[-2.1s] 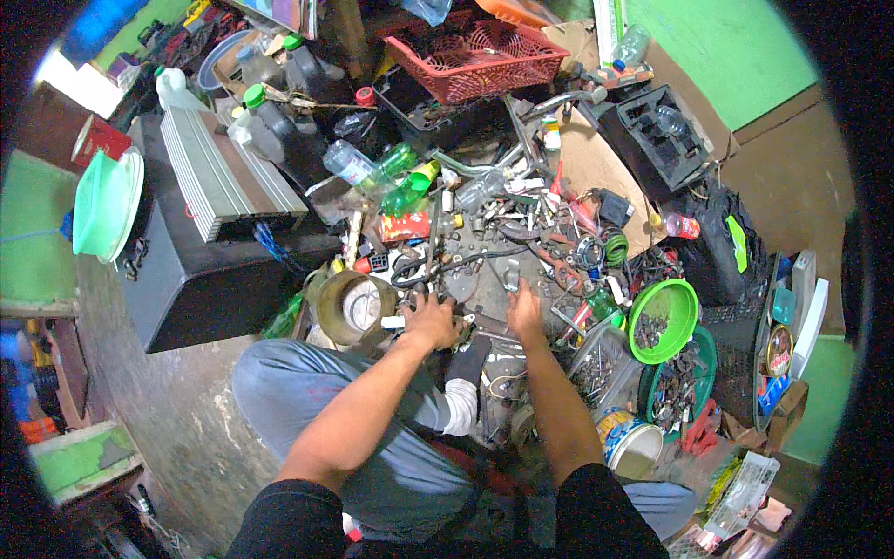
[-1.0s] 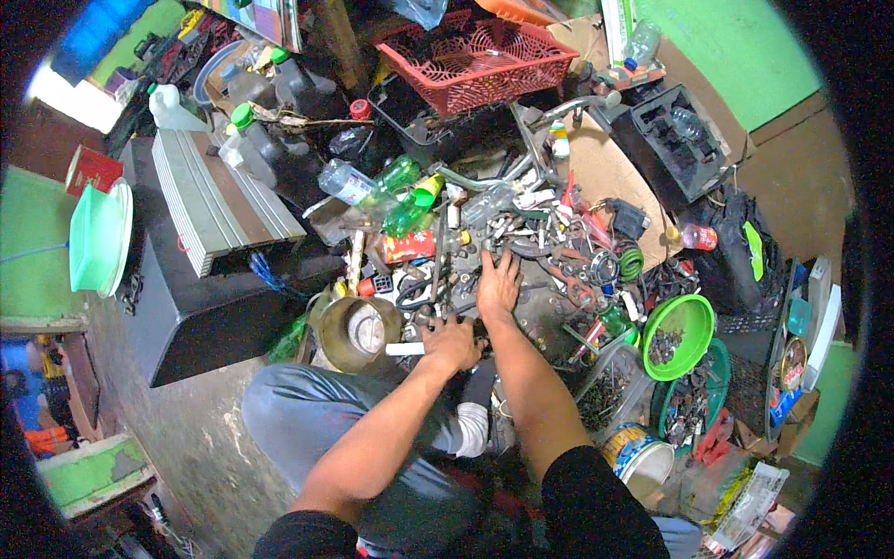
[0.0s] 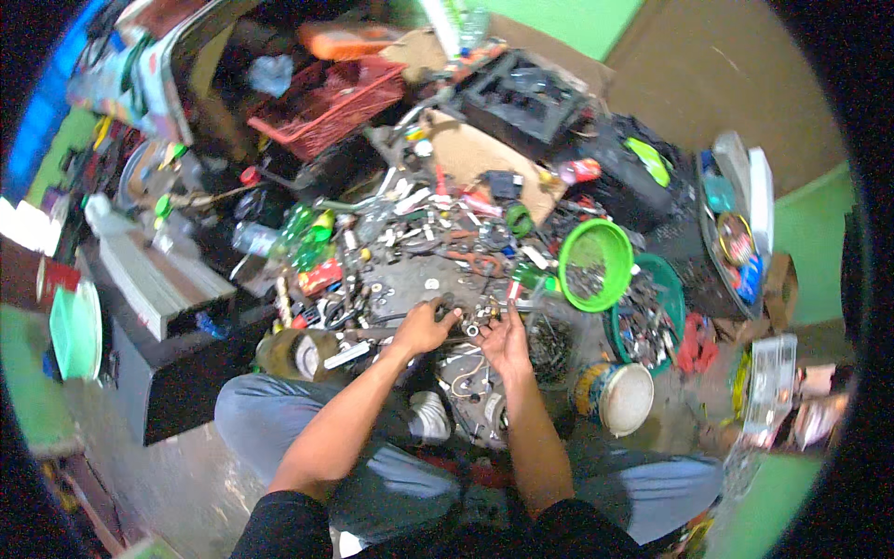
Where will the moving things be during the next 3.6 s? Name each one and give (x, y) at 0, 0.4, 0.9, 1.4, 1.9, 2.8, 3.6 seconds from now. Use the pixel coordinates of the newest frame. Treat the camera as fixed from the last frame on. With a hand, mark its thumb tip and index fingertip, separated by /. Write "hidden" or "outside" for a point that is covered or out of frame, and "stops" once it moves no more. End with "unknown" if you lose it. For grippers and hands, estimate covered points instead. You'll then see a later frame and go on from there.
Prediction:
handful of scrap metal parts with a white strip: (447, 316) (532, 320) (636, 358) (616, 346) (552, 297) (591, 313) (544, 389)
handful of small nuts and bolts: (490, 314) (596, 335) (646, 369) hidden hidden hidden hidden
spark plug: hidden hidden hidden hidden hidden (588, 338) (532, 417)
thin flat rusty metal piece: hidden hidden hidden (636, 294) (562, 243) (608, 260) hidden
left hand: (457, 312)/(443, 305) (554, 299)/(543, 308) (644, 317)/(646, 340) (637, 305)/(641, 322) (558, 263)/(568, 274) (605, 266)/(615, 294) (562, 358)/(557, 371)
right hand: (512, 301)/(490, 302) (625, 322)/(601, 311) (682, 363)/(660, 343) (656, 361)/(652, 330) (561, 327)/(566, 319) (587, 349)/(592, 334) (537, 416)/(542, 405)

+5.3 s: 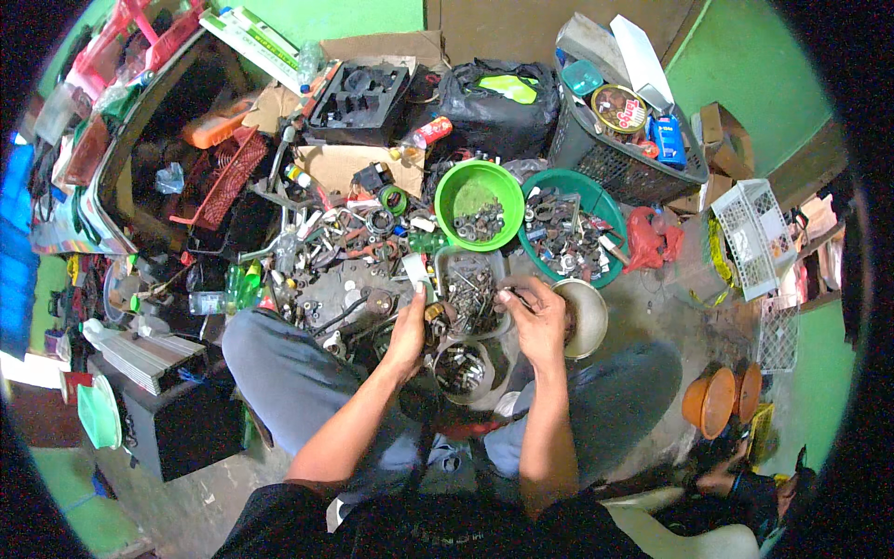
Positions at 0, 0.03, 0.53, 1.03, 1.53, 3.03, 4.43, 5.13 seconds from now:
handful of scrap metal parts with a white strip: (434, 316) (435, 314) (441, 316) (447, 320) (454, 322) (445, 305) (440, 296) (421, 224)
left hand: (417, 284)/(451, 308) (418, 284)/(451, 307) (426, 280)/(456, 302) (430, 283)/(457, 307) (438, 285)/(461, 311) (422, 281)/(458, 282) (410, 273)/(442, 267) (404, 205)/(432, 205)
right hand: (500, 296)/(506, 285) (502, 295)/(508, 283) (501, 294)/(506, 287) (474, 307)/(473, 296) (475, 309)/(478, 307) (466, 319)/(470, 298) (471, 312)/(479, 303) (494, 221)/(498, 218)

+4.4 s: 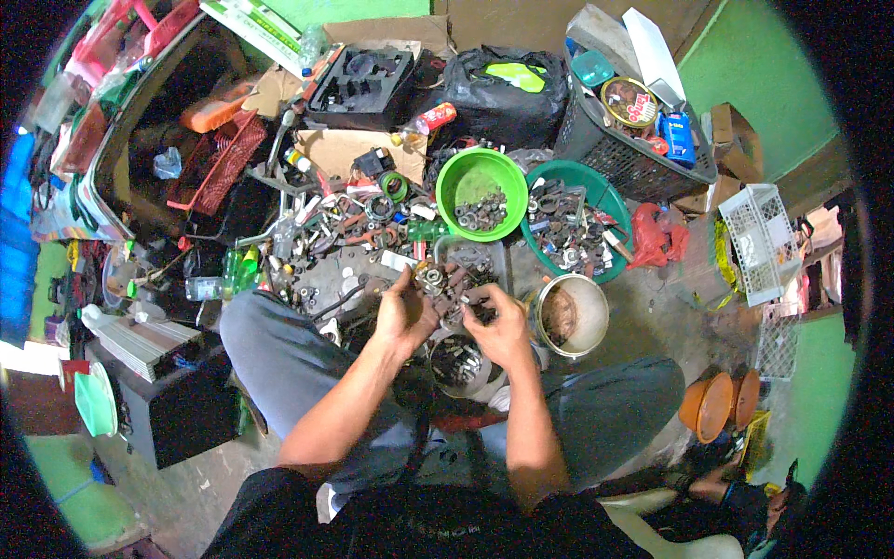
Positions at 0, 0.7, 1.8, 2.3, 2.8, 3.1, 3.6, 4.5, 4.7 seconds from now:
handful of scrap metal parts with a white strip: (436, 288) (418, 213) (462, 217) (456, 218) (430, 189) (428, 191) (433, 207) (485, 212) (469, 205)
thin flat rusty metal piece: hidden hidden hidden (470, 178) (463, 170) (459, 166) (454, 161) (590, 190) (622, 187)
left hand: (406, 263)/(439, 258) (401, 193)/(430, 194) (446, 182)/(472, 201) (445, 184)/(469, 207) (416, 155)/(447, 173) (421, 168)/(441, 176) (429, 176)/(449, 193) (483, 185)/(500, 200) (465, 179)/(483, 192)
right hand: (467, 306)/(476, 297) (495, 211)/(499, 208) (473, 237)/(471, 213) (477, 224)/(467, 210) (491, 170)/(489, 167) (483, 194)/(488, 184) (457, 166)/(459, 173) (617, 172)/(603, 167) (637, 160)/(629, 156)

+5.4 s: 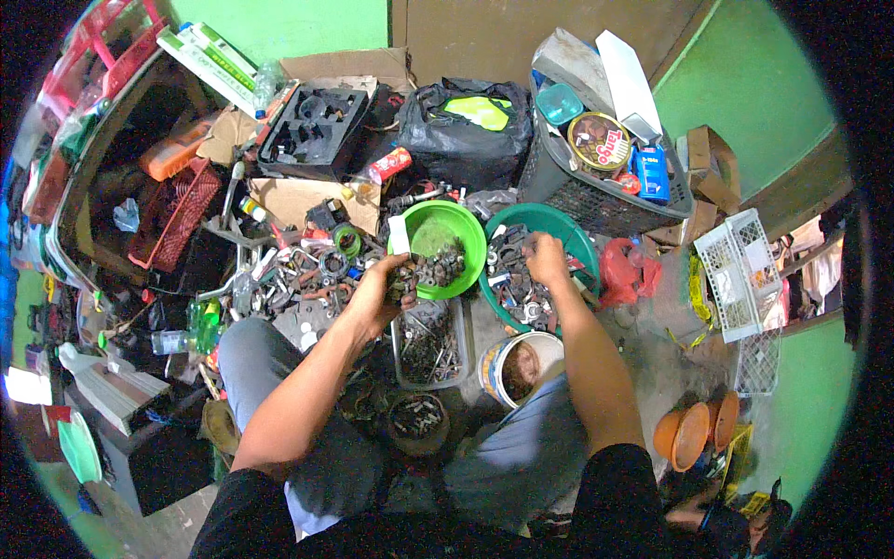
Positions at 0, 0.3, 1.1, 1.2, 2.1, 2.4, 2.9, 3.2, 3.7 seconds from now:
handful of scrap metal parts with a white strip: (404, 278) (404, 274) (415, 277) (416, 281) (399, 288) (363, 274) (375, 271) (382, 277) (388, 276)
left hand: (405, 254)/(421, 264) (398, 247)/(421, 256) (396, 253)/(416, 250) (398, 259)/(418, 251) (381, 261)/(406, 257) (348, 244)/(372, 246) (360, 247)/(383, 247) (372, 251)/(396, 247) (366, 250)/(396, 245)
right hand: (528, 251)/(529, 247) (519, 269)/(518, 260) (417, 288)/(420, 259) (419, 293)/(420, 263) (416, 262)/(420, 261) (470, 218)/(468, 213) (466, 245)/(470, 243) (461, 242)/(468, 235) (423, 263)/(426, 252)

